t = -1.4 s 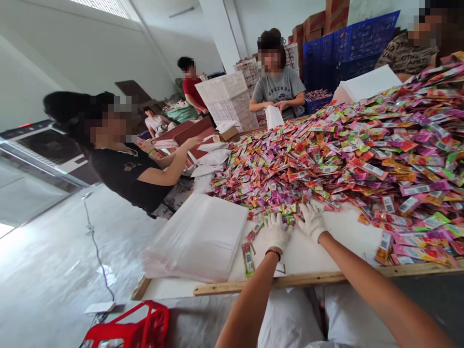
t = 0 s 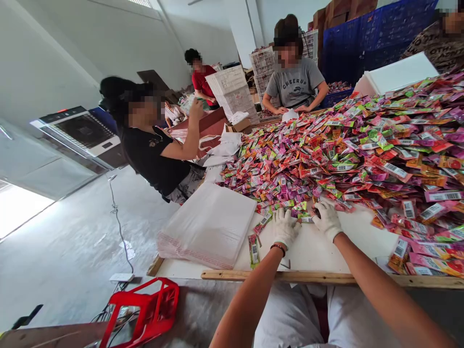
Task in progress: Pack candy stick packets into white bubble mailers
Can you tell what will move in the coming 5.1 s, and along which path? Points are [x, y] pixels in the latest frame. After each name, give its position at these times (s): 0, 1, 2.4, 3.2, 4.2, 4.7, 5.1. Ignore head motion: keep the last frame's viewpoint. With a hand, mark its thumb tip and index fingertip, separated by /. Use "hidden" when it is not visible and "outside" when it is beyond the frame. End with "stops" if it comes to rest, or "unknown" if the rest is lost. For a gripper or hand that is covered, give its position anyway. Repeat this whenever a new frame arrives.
left hand: [298, 223]/[290, 211] [300, 222]/[291, 210] [301, 216]/[289, 203] [297, 209]/[286, 198] [293, 205]/[296, 203] [294, 202]/[291, 191] [297, 230]/[292, 206]
right hand: [313, 213]/[313, 210] [313, 213]/[314, 210] [329, 172]/[327, 157] [341, 175]/[339, 168] [333, 207]/[328, 196] [306, 197]/[303, 182] [320, 231]/[322, 197]

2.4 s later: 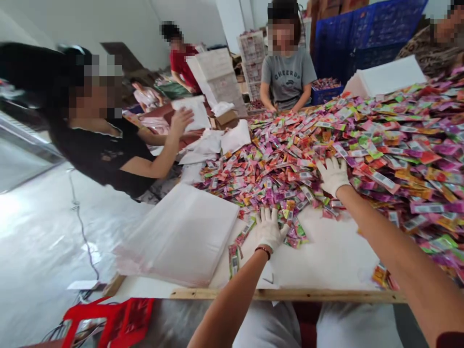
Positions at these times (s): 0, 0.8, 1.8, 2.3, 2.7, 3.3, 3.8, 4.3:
left hand: [287, 224]/[274, 209] [282, 217]/[271, 205] [278, 214]/[281, 211] [279, 210]/[277, 197] [281, 244]/[277, 217] [267, 230]/[270, 223] [285, 236]/[287, 239] [259, 233]/[253, 237]
right hand: [317, 178]/[315, 161] [328, 182]/[326, 174] [319, 217]/[315, 204] [292, 204]/[290, 188] [306, 246]/[309, 208] [346, 220]/[346, 209] [307, 236]/[306, 234] [329, 228]/[317, 219]

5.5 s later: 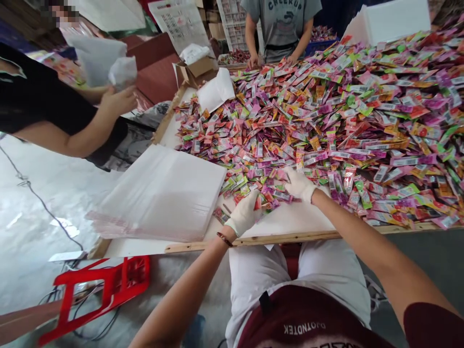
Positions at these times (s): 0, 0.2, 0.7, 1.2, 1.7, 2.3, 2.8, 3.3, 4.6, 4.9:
bunch of colorful candy stick packets: hidden [271, 188] [289, 195] [299, 182] [302, 172] [291, 195] [303, 182] [301, 162] [290, 214] [292, 215]
bunch of colorful candy stick packets: [260, 200] [267, 205] [275, 188] [268, 173] [268, 189] [259, 167] [239, 179] [231, 212] [223, 200] [208, 201]
left hand: [260, 206]/[260, 199] [268, 215]/[265, 208] [272, 191]/[274, 184] [269, 179]/[269, 172] [265, 188]/[267, 183] [258, 172]/[256, 172] [245, 188]/[243, 181] [232, 215]/[232, 207] [227, 205]/[226, 197] [216, 207]/[209, 209]
right hand: [282, 184]/[282, 176] [272, 195]/[274, 186] [295, 201]/[289, 192] [303, 191]/[298, 184] [303, 177]/[305, 174] [294, 202]/[293, 193] [305, 191]/[302, 186] [297, 169]/[301, 168] [303, 217]/[294, 211] [304, 219]/[294, 211]

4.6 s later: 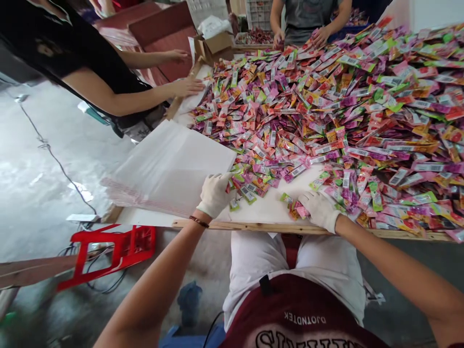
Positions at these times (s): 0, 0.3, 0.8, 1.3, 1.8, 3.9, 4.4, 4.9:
white bubble mailer: [175, 167] [175, 167] [175, 167] [175, 167] [175, 167] [175, 167] [180, 175] [271, 190]
bunch of colorful candy stick packets: [296, 207] [298, 208] [300, 197] [298, 186] [295, 177] [286, 198] [297, 208] hidden
bunch of colorful candy stick packets: [232, 184] [218, 182] [225, 176] [240, 178] [247, 186] hidden hidden hidden
left hand: [235, 189]/[235, 182] [225, 189]/[218, 190] [228, 186]/[226, 183] [240, 187]/[238, 179] [241, 194]/[251, 185] [234, 194]/[238, 189] [191, 196]/[195, 190] [297, 197]/[295, 203]
right hand: [309, 211]/[300, 204] [310, 213]/[301, 204] [306, 193]/[299, 191] [305, 185]/[297, 180] [301, 176]/[293, 171] [280, 199]/[277, 201] [289, 203]/[289, 212] unknown

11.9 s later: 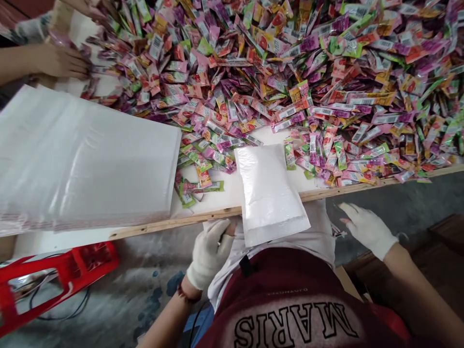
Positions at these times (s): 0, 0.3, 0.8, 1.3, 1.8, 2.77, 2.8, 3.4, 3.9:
white bubble mailer: [270, 192] [268, 190] [264, 177] [222, 99] outside stops
left hand: [234, 228]/[235, 231] [247, 229]/[259, 224] [248, 201]/[238, 203] [135, 29]/[186, 47] [241, 150]/[231, 136] [245, 167]/[241, 155] [244, 166]/[241, 156] [239, 162]/[240, 155] [239, 160]/[239, 153]
right hand: [340, 217]/[334, 209] [304, 216]/[291, 215] [290, 195]/[291, 180] [298, 165]/[292, 144] [286, 164]/[295, 143] [279, 168]/[276, 154] stops

